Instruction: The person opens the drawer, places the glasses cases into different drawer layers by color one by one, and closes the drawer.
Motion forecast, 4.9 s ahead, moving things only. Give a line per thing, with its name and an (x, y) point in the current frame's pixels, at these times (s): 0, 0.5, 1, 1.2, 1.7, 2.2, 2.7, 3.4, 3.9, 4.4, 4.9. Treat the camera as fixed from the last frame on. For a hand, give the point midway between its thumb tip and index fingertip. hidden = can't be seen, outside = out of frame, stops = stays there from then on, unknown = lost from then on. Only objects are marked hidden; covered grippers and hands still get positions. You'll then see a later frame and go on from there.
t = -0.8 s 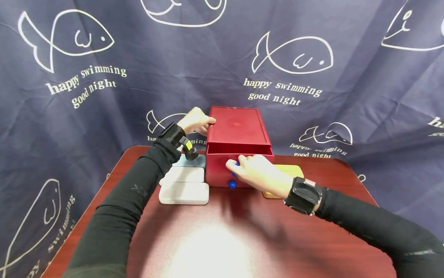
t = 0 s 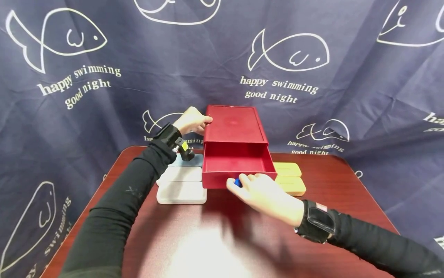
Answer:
right hand: (235, 186) (237, 192) (235, 194) (235, 194) (278, 161) (284, 177) (283, 189) (283, 191) (280, 194) (282, 192) (284, 191)

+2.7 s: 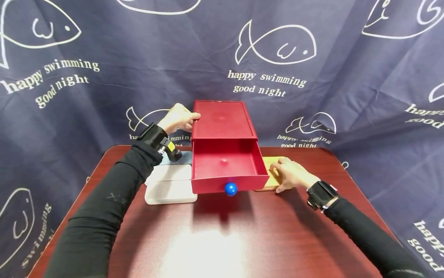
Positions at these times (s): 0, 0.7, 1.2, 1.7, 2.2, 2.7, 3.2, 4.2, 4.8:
yellow glasses case: (275, 180) (273, 183) (273, 185) (274, 185) (275, 183) (289, 170) (293, 146) (264, 146) (251, 153)
right hand: (273, 184) (274, 186) (271, 188) (273, 187) (274, 186) (283, 173) (289, 148) (262, 150) (253, 157)

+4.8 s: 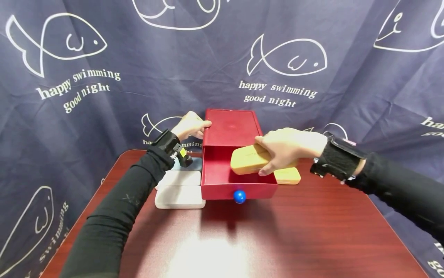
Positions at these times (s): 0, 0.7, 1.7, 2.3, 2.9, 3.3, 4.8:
yellow glasses case: (260, 158) (244, 167) (236, 166) (232, 165) (230, 162) stops
right hand: (262, 164) (247, 173) (237, 174) (233, 172) (232, 169) (233, 166) (276, 139)

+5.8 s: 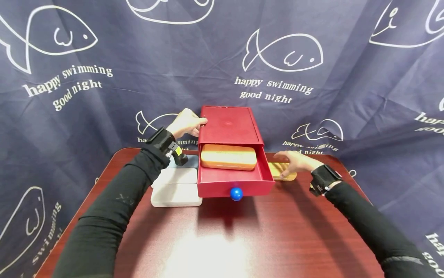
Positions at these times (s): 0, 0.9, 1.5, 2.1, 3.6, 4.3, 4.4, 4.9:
yellow glasses case: (279, 171) (277, 171) (277, 172) (279, 170) (296, 139) (299, 117) (296, 116) (275, 126)
right hand: (277, 169) (274, 177) (275, 178) (276, 176) (295, 145) (296, 124) (294, 123) (276, 134)

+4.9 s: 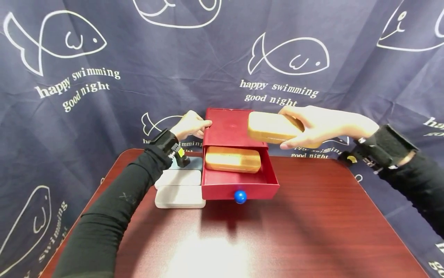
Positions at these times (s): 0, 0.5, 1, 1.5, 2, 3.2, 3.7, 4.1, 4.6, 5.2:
yellow glasses case: (283, 130) (268, 147) (251, 163) (240, 170) (233, 173) (234, 176) (231, 176) (232, 175) stops
right hand: (281, 137) (266, 153) (255, 166) (245, 173) (244, 178) (243, 175) stops

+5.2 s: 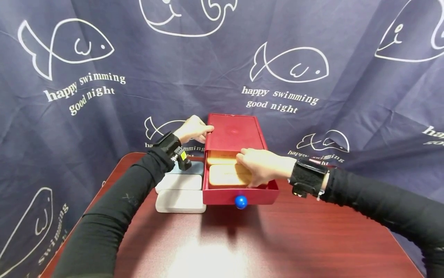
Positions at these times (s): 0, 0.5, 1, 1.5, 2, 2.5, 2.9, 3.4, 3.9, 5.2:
red drawer with blue knob: (239, 191) (239, 191) (239, 191) (239, 191) (239, 191) (237, 189) (238, 189) (238, 185) (237, 173) (233, 158)
right hand: (243, 179) (241, 178) (242, 181) (245, 178) (236, 197) (233, 207) (238, 205) (234, 204) (233, 188) (229, 170)

